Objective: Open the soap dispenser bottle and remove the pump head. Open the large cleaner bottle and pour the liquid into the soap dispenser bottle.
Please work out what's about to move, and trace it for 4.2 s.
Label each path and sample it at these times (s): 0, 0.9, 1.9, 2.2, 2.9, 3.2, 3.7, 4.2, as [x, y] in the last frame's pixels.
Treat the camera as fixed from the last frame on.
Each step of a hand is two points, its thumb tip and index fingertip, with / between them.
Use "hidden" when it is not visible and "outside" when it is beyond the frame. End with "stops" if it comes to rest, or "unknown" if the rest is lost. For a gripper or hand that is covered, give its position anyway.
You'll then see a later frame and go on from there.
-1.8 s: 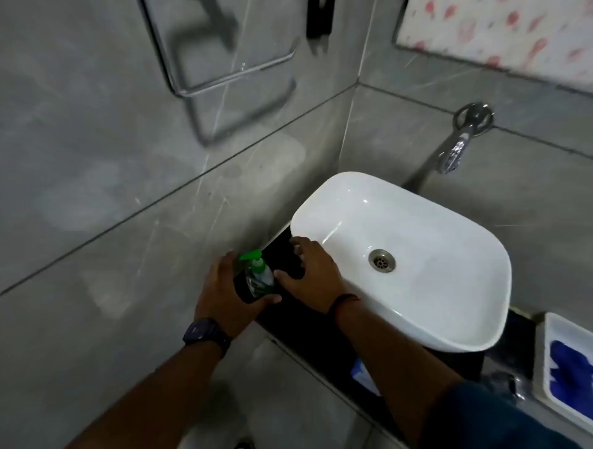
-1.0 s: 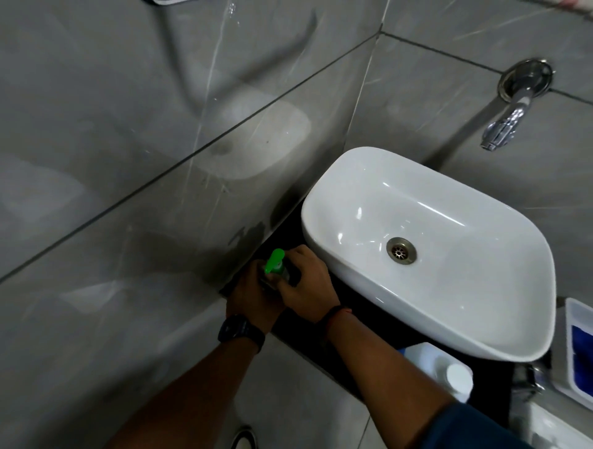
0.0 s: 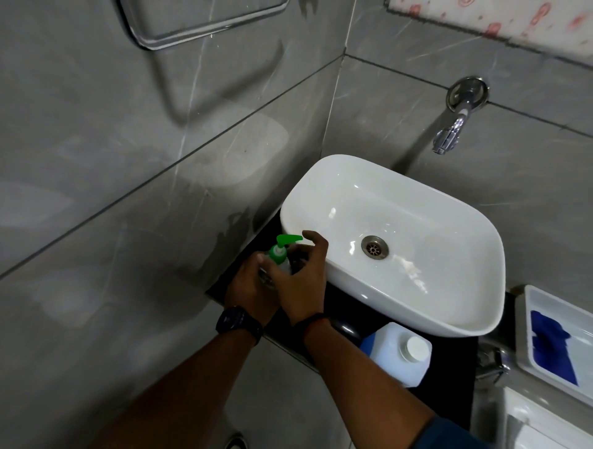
clear Dettol soap dispenser bottle: [274, 269] [275, 261] [253, 247] [256, 267] [257, 276] stops
green pump head with tube: [281, 248] [285, 240] [314, 205] [297, 285] [294, 299] [310, 308] stops
large translucent bottle of blue cleaner: [395, 354] [395, 354] [395, 354] [395, 354] [395, 354] [395, 354] [395, 354] [406, 367]
left hand: [283, 270]/[273, 261] [282, 263]/[272, 248] [279, 261]/[241, 243] [280, 281]/[240, 248] [279, 289]/[234, 249] [300, 267]/[254, 229] [437, 354]/[409, 306] [430, 360]/[419, 328]
right hand: [263, 259]/[299, 231] [270, 250]/[290, 236] [307, 229]/[318, 211] [294, 297]/[300, 284] [291, 309]/[300, 287] [319, 275]/[333, 251] [421, 378]/[440, 339] [391, 382]/[410, 335]

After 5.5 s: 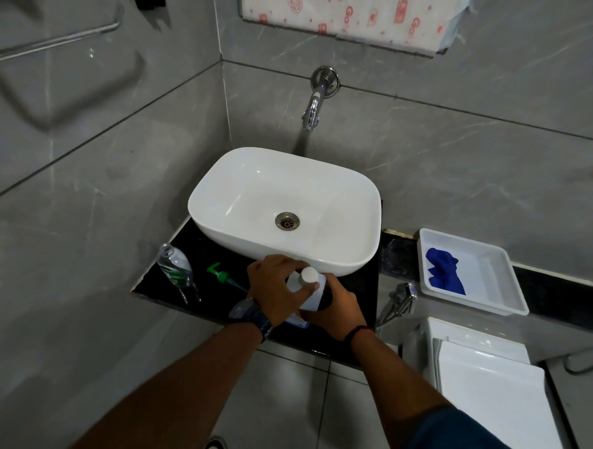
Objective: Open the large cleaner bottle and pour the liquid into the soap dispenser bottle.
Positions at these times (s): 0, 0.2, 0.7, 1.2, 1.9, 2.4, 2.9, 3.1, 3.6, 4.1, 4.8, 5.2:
clear Dettol soap dispenser bottle: [175, 266] [175, 266] [175, 266] [175, 266] [174, 262] [201, 225] [280, 174] [297, 178] [307, 174] [308, 170] [303, 179] [304, 179]
large translucent bottle of blue cleaner: [305, 297] [302, 296] [310, 295] [308, 294] [306, 294] [296, 245] [385, 184] [405, 177] [418, 167] [423, 156] [416, 161] [416, 160]
white screw cap: [309, 275] [288, 256] [266, 311] [264, 314] [265, 315] [265, 315] [265, 315] [265, 315] hidden hidden hidden hidden
left hand: [318, 280]/[305, 265] [295, 263]/[284, 253] [272, 316]/[266, 312] [263, 307]/[237, 291] [199, 265]/[162, 253] [236, 230]/[192, 210] [316, 193]/[264, 148] [333, 199]/[281, 152] [345, 197]/[293, 148] [344, 190]/[291, 143] [340, 201]/[290, 153] [340, 199]/[291, 154]
right hand: [293, 313]/[310, 277] [295, 316]/[310, 278] [306, 314]/[319, 277] [303, 312]/[315, 275] [300, 309]/[313, 277] [287, 250]/[308, 220] [349, 182]/[367, 133] [368, 184]/[385, 127] [380, 178]/[392, 114] [383, 166]/[390, 103] [379, 173]/[379, 107] [378, 171]/[378, 108]

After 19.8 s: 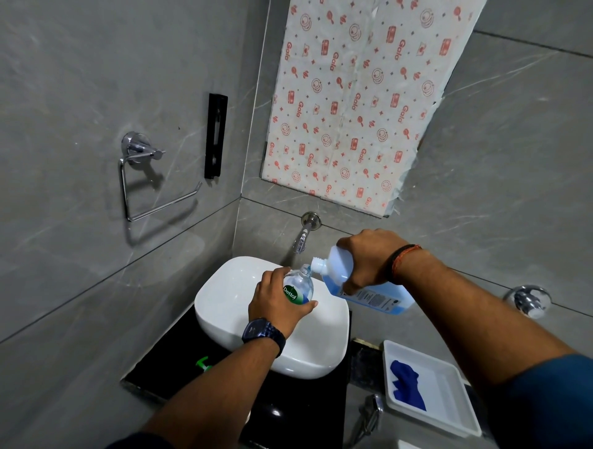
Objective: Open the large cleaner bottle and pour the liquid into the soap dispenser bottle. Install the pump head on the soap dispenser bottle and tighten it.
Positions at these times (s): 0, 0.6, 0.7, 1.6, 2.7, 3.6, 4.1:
clear Dettol soap dispenser bottle: [296, 289] [296, 284] [295, 282] [196, 345] [174, 373] [175, 371] [193, 343]
green pump head with tube: [204, 364] [204, 364] [204, 364] [204, 364] [204, 364] [189, 330] [210, 269]
large translucent bottle of blue cleaner: [363, 281] [362, 279] [360, 280] [287, 374] [275, 384] stops
left hand: [319, 304]/[290, 272] [318, 300]/[289, 268] [318, 297]/[288, 266] [217, 356]/[188, 334] [199, 378]/[166, 358] [199, 378]/[167, 358] [217, 350]/[186, 330]
right hand: [341, 289]/[339, 252] [338, 286]/[339, 250] [336, 286]/[340, 251] [283, 387]/[295, 356] [260, 438]/[283, 447] [195, 346]/[201, 335] [212, 282]/[221, 269]

